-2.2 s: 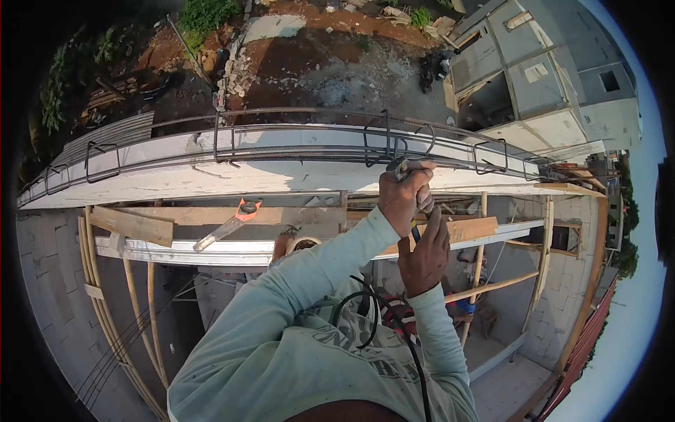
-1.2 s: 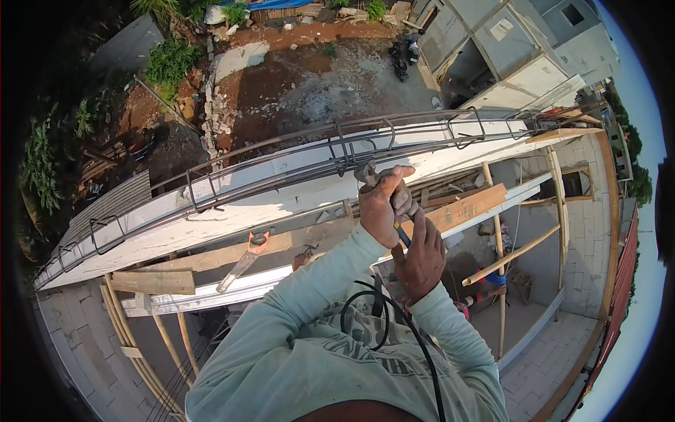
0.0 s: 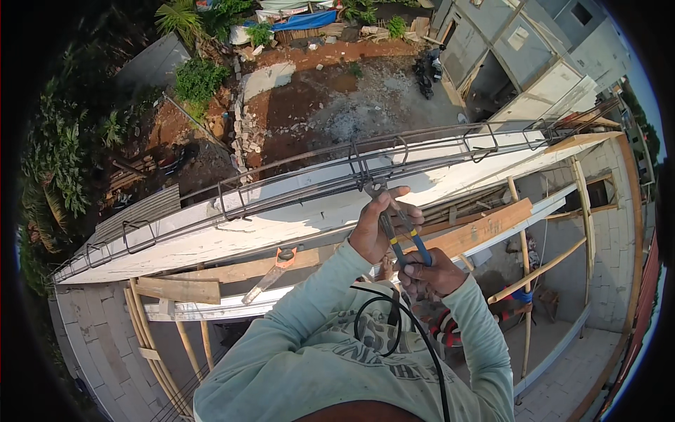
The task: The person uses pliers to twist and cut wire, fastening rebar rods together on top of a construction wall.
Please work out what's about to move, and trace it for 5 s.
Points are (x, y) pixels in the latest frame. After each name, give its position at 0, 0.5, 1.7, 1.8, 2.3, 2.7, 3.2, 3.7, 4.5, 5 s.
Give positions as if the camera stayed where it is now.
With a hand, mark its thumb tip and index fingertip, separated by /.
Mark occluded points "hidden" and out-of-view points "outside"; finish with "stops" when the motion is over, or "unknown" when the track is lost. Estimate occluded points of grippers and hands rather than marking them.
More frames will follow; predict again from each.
blue-handled pliers: (399, 225) (408, 217) (385, 228) (389, 230) (377, 217) (380, 230) (369, 223) (377, 223) (360, 218) (356, 214)
left hand: (386, 184)/(409, 184) (412, 179)/(424, 182) (388, 192)/(408, 190) (391, 193)/(409, 194) (382, 182)/(398, 183) (375, 186)/(396, 188) (372, 183)/(385, 182) (386, 185)/(396, 185) (369, 182)/(384, 189) (360, 172)/(378, 178)
right hand: (405, 263)/(400, 262) (413, 251)/(437, 221) (395, 259)/(387, 260) (399, 263)/(381, 268) (394, 254)/(410, 234) (385, 268)/(368, 274) (384, 259)/(394, 245) (386, 267)/(403, 234) (355, 260)/(355, 238) (368, 247)/(372, 228)

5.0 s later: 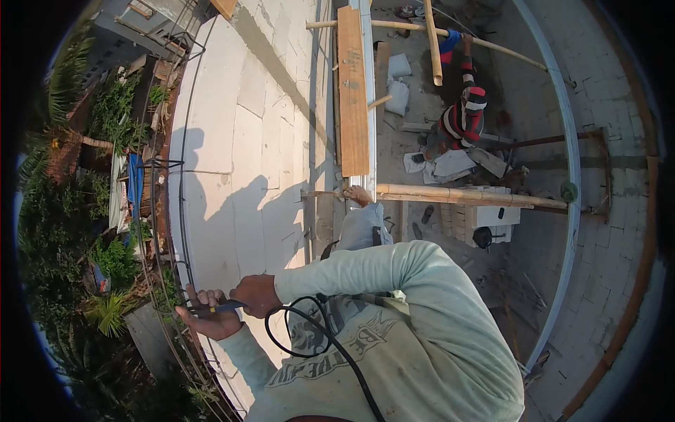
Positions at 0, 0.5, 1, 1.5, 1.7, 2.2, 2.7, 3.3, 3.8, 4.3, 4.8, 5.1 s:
blue-handled pliers: (212, 307) (218, 300) (219, 293) (223, 282) (223, 291) (225, 280) (232, 279) (250, 262) (251, 265) (256, 260) (259, 252) (264, 251)
left hand: (179, 302)/(188, 280) (188, 286)/(193, 275) (182, 305)/(190, 270) (186, 277)/(195, 265) (185, 302)/(193, 272) (187, 281)/(200, 266) (203, 281)/(214, 248) (189, 322)/(179, 323) (188, 322)/(184, 320) (204, 314)/(188, 318) (220, 297)/(183, 293) (228, 300)/(196, 293)
right hand: (247, 296)/(234, 285) (256, 310)/(236, 273) (251, 294)/(257, 295) (255, 282)/(237, 260) (251, 298)/(261, 290) (254, 287)/(248, 269) (261, 285)/(268, 283) (279, 278)/(283, 271) (280, 281)/(284, 273) (285, 274)/(288, 267) (284, 266)/(288, 259) (289, 263)/(295, 258)

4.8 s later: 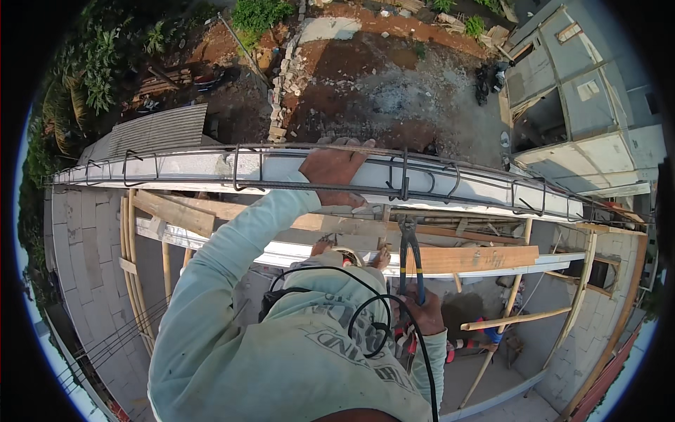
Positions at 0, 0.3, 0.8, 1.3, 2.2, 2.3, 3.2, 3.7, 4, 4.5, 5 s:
blue-handled pliers: (410, 258) (403, 254) (407, 256) (407, 262) (400, 262) (401, 259) (412, 258) (422, 273) (461, 271) (487, 260) (580, 284)
short piece of tie wire: hidden hidden hidden hidden (360, 242) (367, 238) (346, 228) (372, 226) (385, 236) (402, 253) (372, 234)
left hand: (364, 203)/(370, 138) (354, 204)/(357, 147) (366, 194)/(363, 146) (369, 160)/(365, 149) (374, 246)/(376, 231) (378, 244)/(381, 235) (359, 226)/(365, 223) (382, 226)/(386, 221) (393, 240)/(398, 232) (408, 258)/(414, 256) (375, 236)/(382, 232)
right hand: (403, 295)/(401, 289) (398, 290)/(396, 289) (404, 290)/(402, 283) (400, 298)/(399, 291) (397, 298)/(395, 289) (396, 293)/(396, 286) (412, 293)/(412, 282) (417, 310)/(414, 303) (435, 316)/(436, 306) (435, 304)/(443, 292) (529, 283)/(534, 273)

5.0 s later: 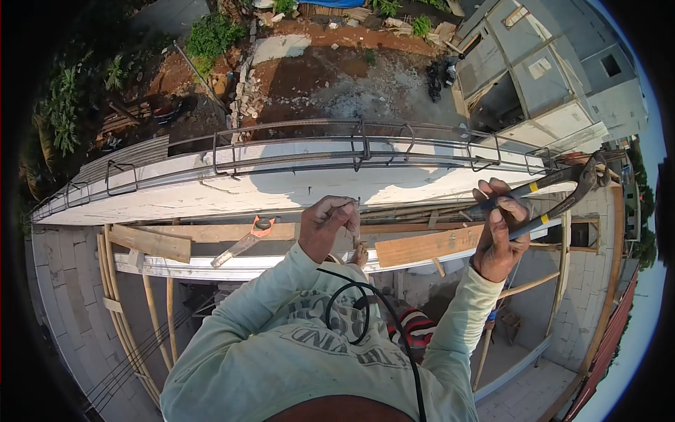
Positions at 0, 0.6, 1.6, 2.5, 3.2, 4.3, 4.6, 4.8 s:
blue-handled pliers: (548, 198) (485, 142) (446, 169) (434, 168) stops
short piece of tie wire: (345, 205) (321, 180) (329, 184) (334, 186) hidden hidden hidden hidden
left hand: (348, 206)/(354, 202) (327, 177)/(332, 175) (335, 177)/(342, 177) (329, 180)/(334, 177) (327, 136)/(328, 118) (336, 134)/(335, 104) (340, 136)/(338, 105) (337, 143)/(340, 114)
right hand: (499, 209)/(500, 199) (467, 136)/(460, 128) (456, 151)/(458, 151) (353, 195)/(354, 188) (343, 177)/(347, 163) (343, 184)/(346, 171) (333, 180)/(338, 169) (334, 177)/(345, 162)

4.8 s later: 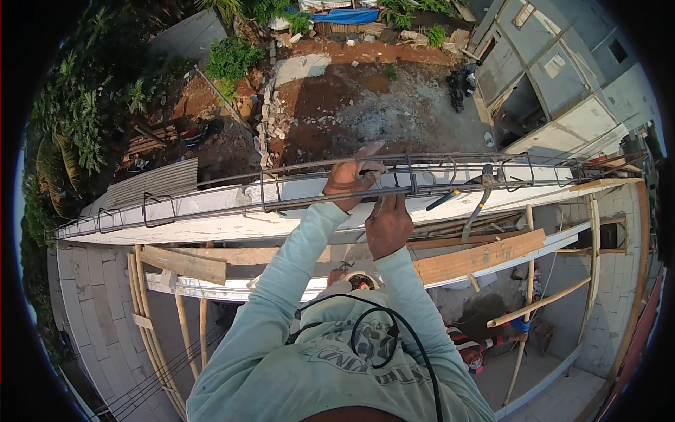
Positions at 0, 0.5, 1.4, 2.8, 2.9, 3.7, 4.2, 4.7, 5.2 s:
short piece of tie wire: hidden hidden hidden (386, 174) (385, 173) (378, 180) (383, 185) (380, 188) (377, 184)
left hand: (377, 173)/(378, 145) (378, 183)/(389, 152) (377, 178)/(385, 153) (376, 170)/(386, 146) (376, 170)/(386, 145) (379, 170)/(385, 146) (379, 174)/(389, 163) (376, 171)/(383, 163) (369, 164)/(380, 138)
right hand: (375, 207)/(385, 192) (380, 192)/(386, 181) (372, 182)/(374, 175) (381, 194)/(393, 175) (380, 193)/(393, 174) (374, 199)/(375, 197) (374, 190)/(377, 189) (372, 194)/(373, 198) (376, 196)/(374, 196)

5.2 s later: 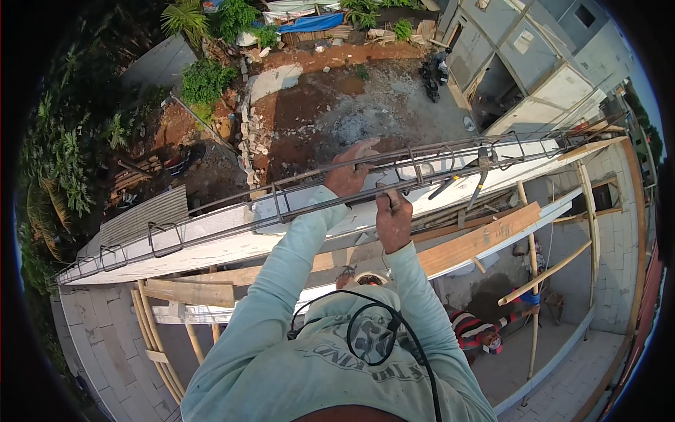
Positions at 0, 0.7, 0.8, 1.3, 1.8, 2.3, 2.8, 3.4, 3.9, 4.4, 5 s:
blue-handled pliers: (471, 175) (471, 175) (471, 175) (468, 177) (487, 170) (562, 143) (518, 225) (406, 238) (404, 223) (401, 222) (395, 222)
left hand: (368, 163)/(376, 138) (369, 176)/(378, 163) (367, 172)/(375, 158) (363, 173)/(368, 158) (366, 174)/(380, 157) (371, 174)/(379, 143) (370, 174)/(381, 145) (371, 174)/(384, 142) (373, 177)/(386, 147) stops
right hand: (381, 194)/(379, 194) (381, 203)/(386, 191) (389, 210)/(397, 196) (472, 189)/(482, 180) (491, 180)/(489, 182) (574, 156)/(563, 153) (529, 230)/(516, 213) (412, 249)/(415, 242) (417, 233)/(412, 222) (417, 233)/(412, 222) (415, 233)/(404, 225)

